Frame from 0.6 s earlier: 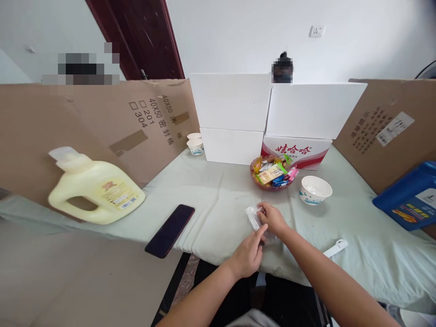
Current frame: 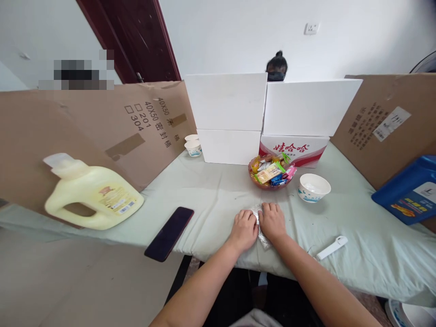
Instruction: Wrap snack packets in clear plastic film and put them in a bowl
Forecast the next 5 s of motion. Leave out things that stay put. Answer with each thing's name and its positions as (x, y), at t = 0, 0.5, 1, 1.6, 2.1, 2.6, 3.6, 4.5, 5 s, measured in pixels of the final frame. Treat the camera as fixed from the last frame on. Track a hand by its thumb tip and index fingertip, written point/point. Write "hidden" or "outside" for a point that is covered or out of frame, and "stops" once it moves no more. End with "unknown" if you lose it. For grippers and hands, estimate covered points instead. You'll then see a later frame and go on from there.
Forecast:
clear plastic film sheet: (260, 227) (268, 235) (273, 240) (268, 232) (270, 228) (298, 194) hidden hidden hidden
white paper bowl with blue pattern: (314, 187) (314, 187) (314, 187) (314, 187) (314, 187) (314, 187) (353, 175) (333, 144) (333, 144)
reddish basket of colorful snacks: (271, 173) (271, 173) (271, 173) (271, 173) (271, 173) (271, 173) (271, 173) (273, 172) (338, 181)
left hand: (256, 222)/(257, 223) (265, 233)/(270, 223) (270, 249)/(275, 231) (265, 236)/(272, 230) (266, 237)/(267, 236) (262, 232)/(267, 231) stops
right hand: (262, 210)/(263, 206) (272, 271)/(266, 245) (280, 262)/(268, 260) (271, 224)/(269, 222) (277, 230)/(269, 222) (305, 200)/(297, 197) (348, 179)/(346, 176) (287, 187)/(284, 185) (346, 203)/(345, 203)

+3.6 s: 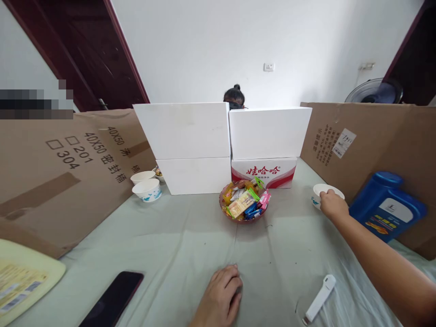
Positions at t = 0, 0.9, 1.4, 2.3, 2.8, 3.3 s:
white paper bowl with blue pattern: (326, 195) (302, 163) stops
reddish basket of colorful snacks: (244, 202) (245, 203) (312, 207) (311, 179) stops
white paper bowl with blue pattern: (142, 178) (142, 178) (142, 178) (142, 178) (135, 174) (131, 188)
left hand: (235, 294)/(244, 289) (234, 295)/(243, 290) (234, 294)/(243, 289) (235, 303)/(239, 286) (143, 186)/(142, 178) (149, 192)/(146, 190)
right hand: (322, 199)/(320, 196) (264, 219)/(261, 216) (325, 229)/(325, 229) (239, 237)/(236, 227) (232, 242)/(228, 230) (232, 242)/(230, 230)

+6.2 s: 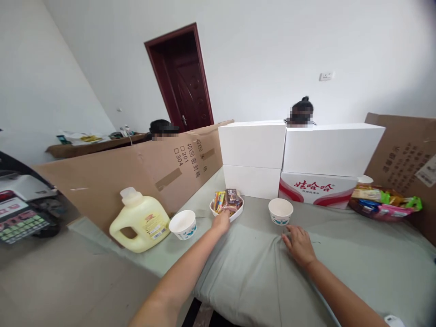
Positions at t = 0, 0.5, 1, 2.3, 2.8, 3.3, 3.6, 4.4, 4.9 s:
clear plastic film sheet: hidden hidden hidden hidden hidden hidden (225, 202) (300, 273) (296, 270)
white square dish: (227, 206) (250, 236) (247, 241) (252, 206) (283, 213) (261, 214) stops
bunch of film-wrapped snack packets: (227, 201) (250, 232) (248, 236) hidden (223, 223) stops
dark brown cocoa snack packet: (233, 196) (256, 223) (258, 225) hidden (220, 207) (224, 211) (225, 202) (303, 270) (297, 267)
white utility knife: (394, 322) (394, 322) (394, 322) (394, 322) (394, 322) (394, 322) (394, 322) (361, 318) (304, 269)
left hand: (230, 218)/(232, 213) (248, 217)/(242, 214) (259, 225)/(250, 216) unknown
right hand: (283, 234)/(283, 228) (264, 239)/(265, 244) (257, 245)/(256, 247) (259, 205)/(259, 204) (292, 207)/(295, 208) (280, 222)/(282, 221) (334, 271)/(330, 269) (374, 322)/(359, 308) (322, 280)/(308, 267)

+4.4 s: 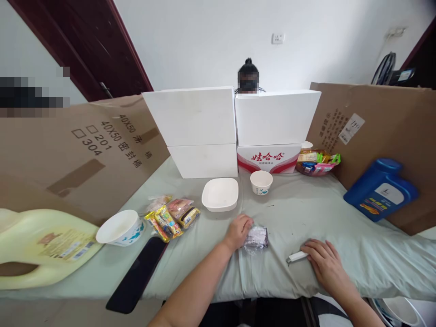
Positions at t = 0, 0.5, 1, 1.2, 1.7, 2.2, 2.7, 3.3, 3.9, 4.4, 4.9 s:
clear plastic film sheet: (255, 240) (252, 238) (254, 240) (252, 233) (257, 223) (256, 220) (254, 218) (260, 227) (252, 233) (252, 233) (256, 237)
dark brown cocoa snack packet: (257, 237) (253, 235) (254, 236) (252, 231) (257, 225) (255, 222) (255, 239) (253, 242) (264, 255) (218, 188) (213, 196)
white utility knife: (300, 256) (256, 234) (317, 245) (315, 249) stops
left hand: (252, 219)/(253, 225) (246, 227)/(250, 224) (250, 227)/(255, 226) (250, 230)/(253, 219) (236, 217)/(235, 216) (244, 228)/(252, 222) (239, 217)/(244, 215) (255, 247)/(256, 232) (257, 268)/(262, 252) (223, 193)/(218, 188) (243, 250)/(244, 245)
right hand: (308, 254)/(300, 248) (274, 238)/(262, 232) (290, 238)/(288, 229) (259, 237)/(258, 222) (284, 221)/(283, 216) (265, 230)/(261, 224) (269, 218)/(265, 215) (263, 247)/(260, 242) (264, 267)/(265, 229) (264, 262)/(263, 243) (272, 265)/(267, 256)

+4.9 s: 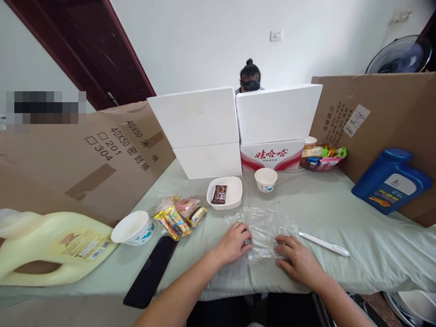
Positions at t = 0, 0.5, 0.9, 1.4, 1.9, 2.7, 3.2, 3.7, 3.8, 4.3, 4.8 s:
clear plastic film sheet: (263, 233) (261, 250) (256, 242) (254, 240) (254, 240) (258, 240) (250, 241) (250, 242) (251, 239) stops
left hand: (251, 245)/(252, 241) (225, 284)/(230, 287) (222, 237)/(219, 230) (220, 233)/(218, 227) (253, 248)/(253, 229) (266, 269)/(261, 231) (234, 259)/(225, 229) (212, 256)/(220, 259) (213, 251)/(218, 253) (218, 230)/(219, 227) (247, 247)/(239, 224)
right hand: (281, 260)/(276, 252) (309, 281)/(306, 284) (292, 240)/(292, 233) (290, 235)/(290, 227) (289, 237)/(288, 228) (289, 230)/(290, 222) (274, 252)/(273, 227) (290, 261)/(285, 259) (291, 256)/(286, 255) (283, 229)/(282, 227) (255, 254)/(255, 229)

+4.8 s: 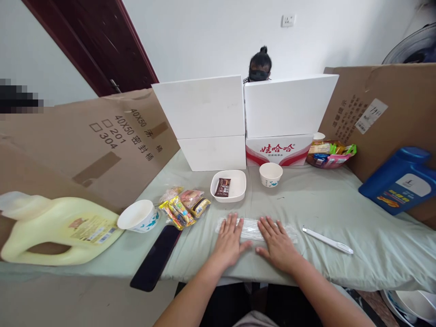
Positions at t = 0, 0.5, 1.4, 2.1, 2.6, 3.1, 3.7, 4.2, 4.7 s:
clear plastic film sheet: (253, 230) (264, 242) (259, 231) (261, 230) (262, 229) (266, 231) (263, 224) stops
left hand: (249, 240)/(242, 218) (260, 259)/(262, 246) (261, 262)/(262, 235) (259, 226)/(261, 226) (258, 226)/(263, 223) (258, 230)/(267, 227) (252, 228)/(262, 212) (258, 223)/(261, 220) (252, 219)/(256, 214)
right hand: (257, 248)/(258, 223) (294, 280)/(288, 260) (258, 214)/(255, 212) (260, 213)/(259, 215) (265, 238)/(261, 223) (275, 254)/(268, 249) (266, 214)/(266, 217) (272, 212)/(274, 213) (272, 226)/(266, 229)

